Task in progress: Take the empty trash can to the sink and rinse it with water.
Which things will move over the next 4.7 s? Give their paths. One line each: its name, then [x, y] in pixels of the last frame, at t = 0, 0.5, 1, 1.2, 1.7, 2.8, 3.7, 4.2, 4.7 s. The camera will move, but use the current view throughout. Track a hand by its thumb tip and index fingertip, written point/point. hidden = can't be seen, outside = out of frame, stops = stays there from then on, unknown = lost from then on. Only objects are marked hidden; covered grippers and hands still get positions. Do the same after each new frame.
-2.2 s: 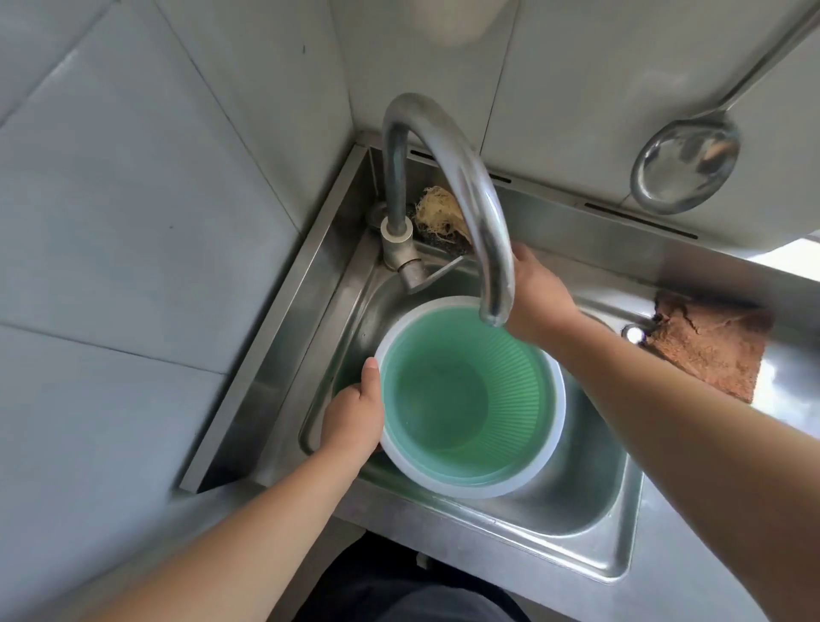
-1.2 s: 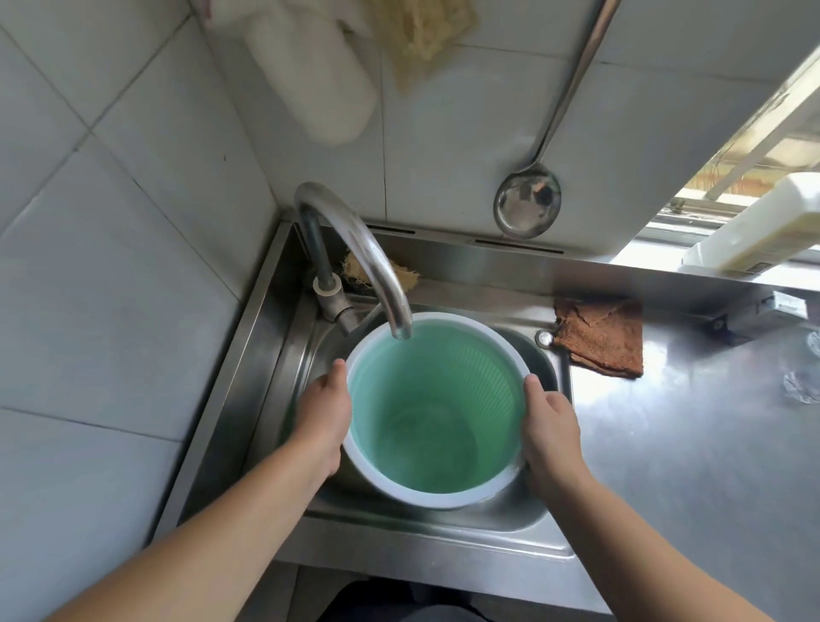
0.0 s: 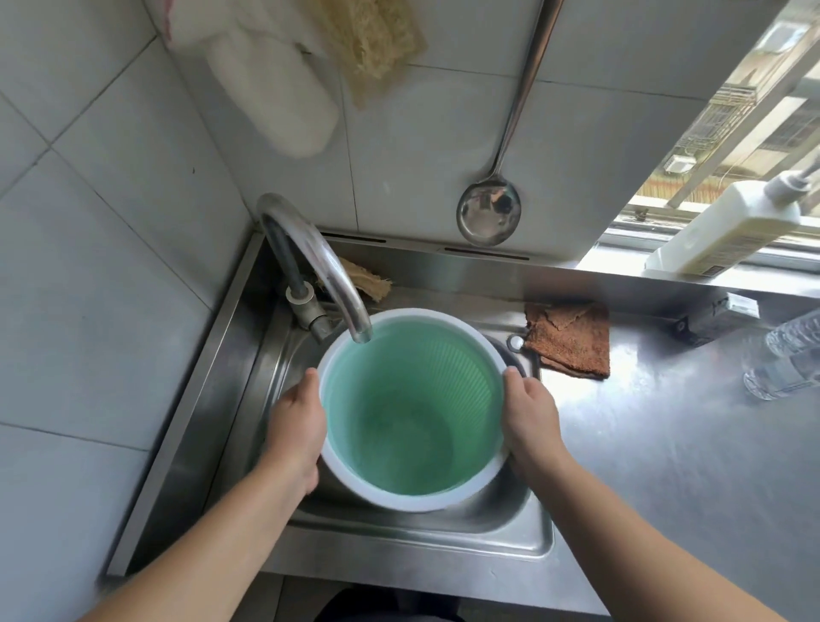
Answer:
green ribbed trash can with white rim: [413, 409] [412, 413] [424, 411] [457, 423] [448, 410] [536, 465] [483, 513] [487, 512] [492, 508]
left hand: [313, 371]/[337, 388] [314, 376]/[336, 393] [325, 368]/[346, 385] [355, 390]/[378, 407] [340, 379]/[369, 395] [434, 459]/[451, 459] [398, 539]/[399, 538] unknown
right hand: [511, 369]/[501, 404] [501, 363]/[507, 402] [522, 365]/[517, 403] [549, 365]/[548, 401] [536, 350]/[534, 379] [532, 326]/[528, 338] [438, 375]/[438, 384] [444, 366]/[441, 372] [445, 357]/[447, 368]

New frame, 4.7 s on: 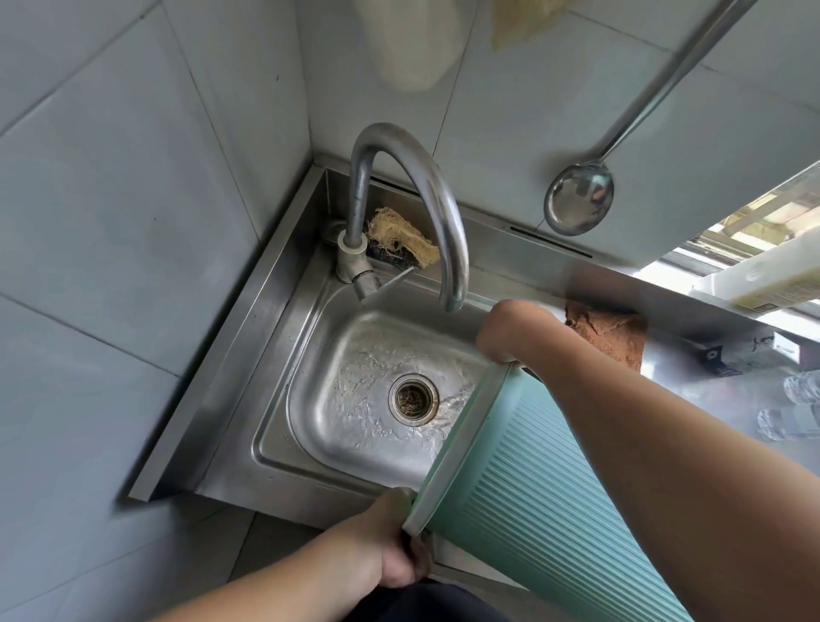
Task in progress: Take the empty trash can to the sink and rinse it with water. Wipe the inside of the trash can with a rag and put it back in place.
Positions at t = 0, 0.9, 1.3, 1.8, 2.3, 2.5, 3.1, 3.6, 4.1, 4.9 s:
green ribbed trash can with white rim: [532, 500] [475, 366] [490, 406] [489, 405] [486, 408] [488, 405] [491, 402] [520, 409] [517, 401] [535, 409]
brown rag: [609, 333] [609, 333] [609, 333] [609, 333] [688, 327] [695, 334] [678, 383] [567, 354] [497, 360] [557, 436]
left hand: [436, 520]/[433, 526] [365, 341]/[393, 361] [412, 353]/[430, 378] [425, 357]/[423, 375] [418, 364]/[427, 380] [421, 360]/[427, 375] [440, 358]/[443, 383] [440, 362]/[452, 388] [457, 346]/[466, 361] [498, 341]/[472, 377]
right hand: [506, 342]/[505, 353] [562, 305]/[569, 329] [556, 398]/[575, 414] [584, 356]/[619, 349] [568, 339]/[596, 318] [588, 351]/[600, 332] [584, 376]/[554, 365] [518, 312]/[468, 321] [459, 342]/[422, 353] [506, 471]/[505, 464]

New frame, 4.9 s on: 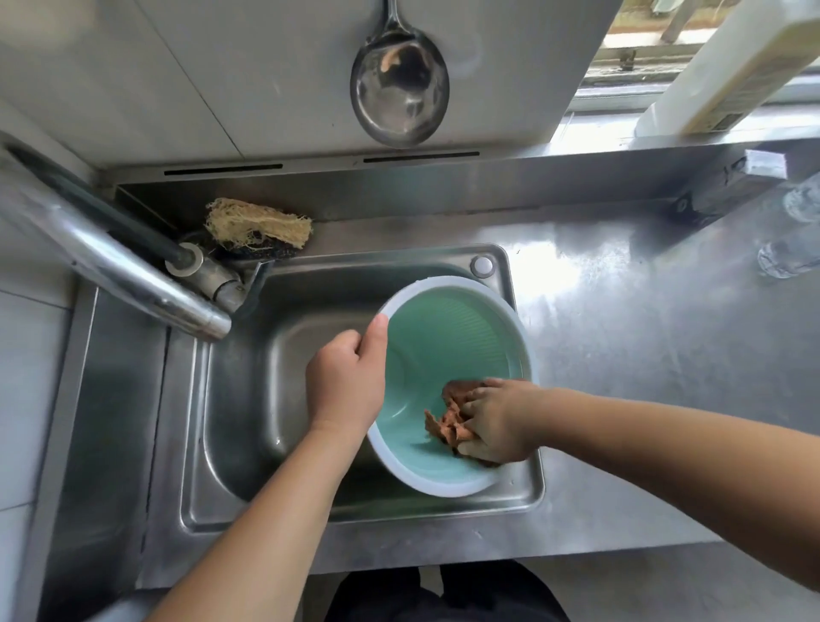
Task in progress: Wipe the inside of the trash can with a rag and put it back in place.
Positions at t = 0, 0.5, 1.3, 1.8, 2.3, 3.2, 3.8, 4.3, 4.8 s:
green ribbed trash can with white rim: [446, 378] [447, 375] [451, 384] [435, 391] [421, 387] [423, 392] [425, 390] [427, 390] [433, 392]
brown rag: [457, 417] [430, 324] [421, 375] [366, 360] [356, 352] [376, 357] [388, 349] [409, 380] [361, 378]
left hand: [376, 315]/[358, 370] [374, 299]/[362, 354] [375, 328]/[356, 378] [359, 326]/[345, 374] [338, 335]/[342, 378] [331, 344]/[349, 373] [335, 333]/[339, 378] [330, 343]/[342, 383] [337, 340]/[354, 374]
right hand: [457, 445]/[468, 427] [449, 338]/[426, 315] [395, 408]/[407, 376] [333, 359]/[329, 375] [348, 378]/[347, 347] [361, 395]/[378, 366] [401, 381]/[404, 345] [381, 415]/[412, 377] [373, 356]/[357, 373]

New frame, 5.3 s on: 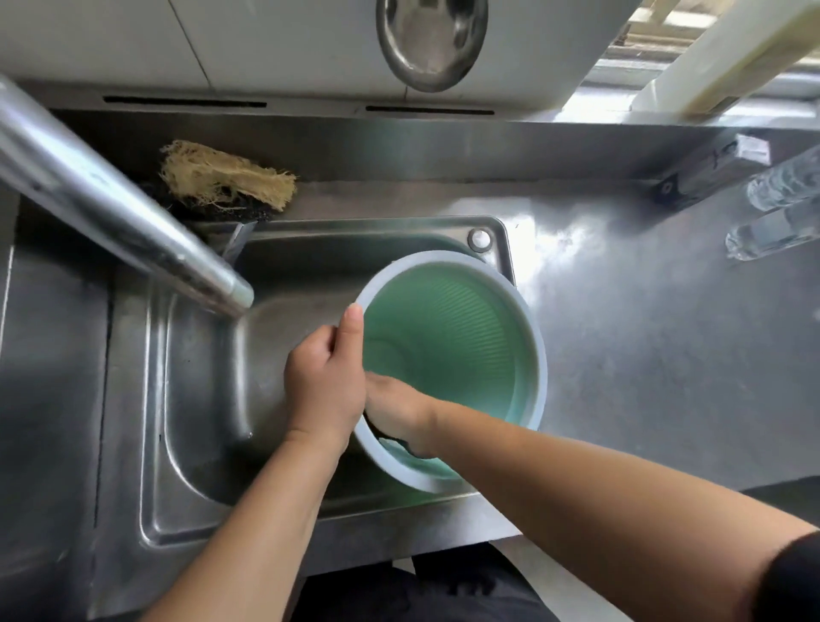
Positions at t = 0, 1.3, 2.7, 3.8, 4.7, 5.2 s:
green ribbed trash can with white rim: [448, 369] [425, 419] [408, 420] [403, 592] outside outside
brown rag: [391, 441] [377, 469] [507, 204] [524, 225] [524, 225] hidden
left hand: [354, 307]/[359, 347] [377, 298]/[329, 347] [334, 327]/[299, 383] [240, 510]/[281, 513] outside outside
right hand: [335, 376]/[326, 387] [390, 470]/[370, 464] [473, 245]/[500, 203] outside outside outside

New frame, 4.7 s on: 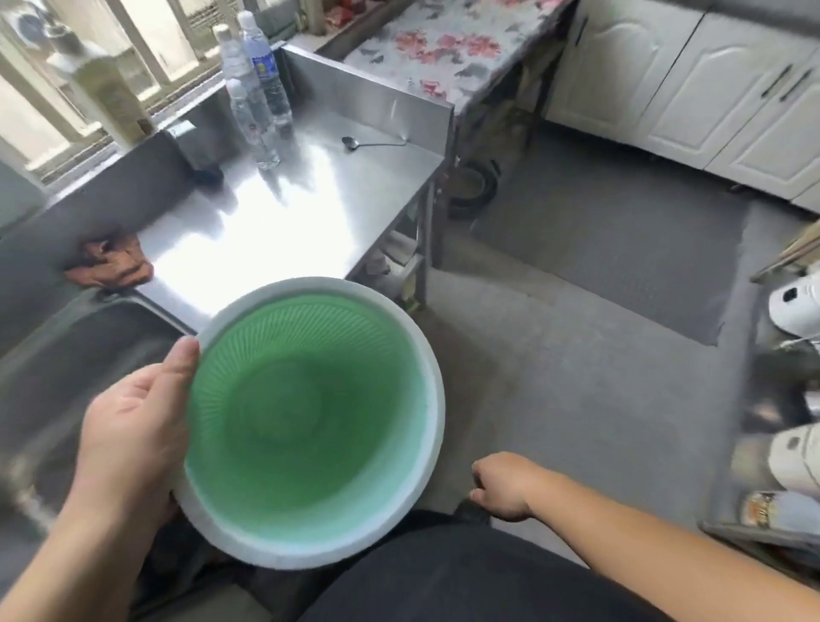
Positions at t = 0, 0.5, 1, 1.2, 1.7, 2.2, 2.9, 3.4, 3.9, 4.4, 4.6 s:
green ribbed trash can with white rim: [307, 422] [455, 372] [477, 297] [511, 268] [617, 198] [643, 154] [689, 72] [668, 37] [593, 77] [569, 119] [569, 117]
left hand: [191, 344]/[221, 373] [393, 329]/[400, 360] [434, 264]/[432, 282] [469, 230]/[464, 256] [574, 164]/[562, 188] [602, 128]/[596, 160] [650, 53]/[652, 78] [630, 27]/[636, 57] [562, 76]/[566, 92] [545, 122]/[548, 121] [549, 124]/[553, 120]
right hand: [472, 491]/[486, 491] [636, 549]/[660, 563] [635, 394]/[650, 406] [677, 388]/[697, 394] [807, 343]/outside [774, 208]/[786, 219] outside [777, 63]/[789, 56] [663, 59]/[669, 63] [610, 133]/[612, 140] [607, 134]/[611, 136]

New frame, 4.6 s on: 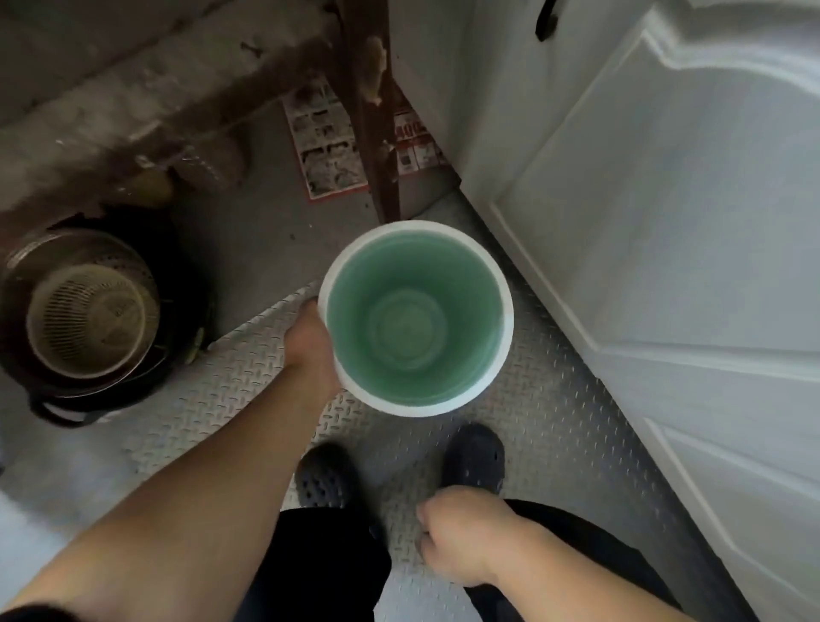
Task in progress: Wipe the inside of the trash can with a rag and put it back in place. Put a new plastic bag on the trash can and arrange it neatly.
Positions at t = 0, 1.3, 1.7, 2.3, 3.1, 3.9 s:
left hand: [334, 311]/[343, 314] [276, 506]/[271, 529] unknown
right hand: [419, 534]/[438, 539] outside unknown

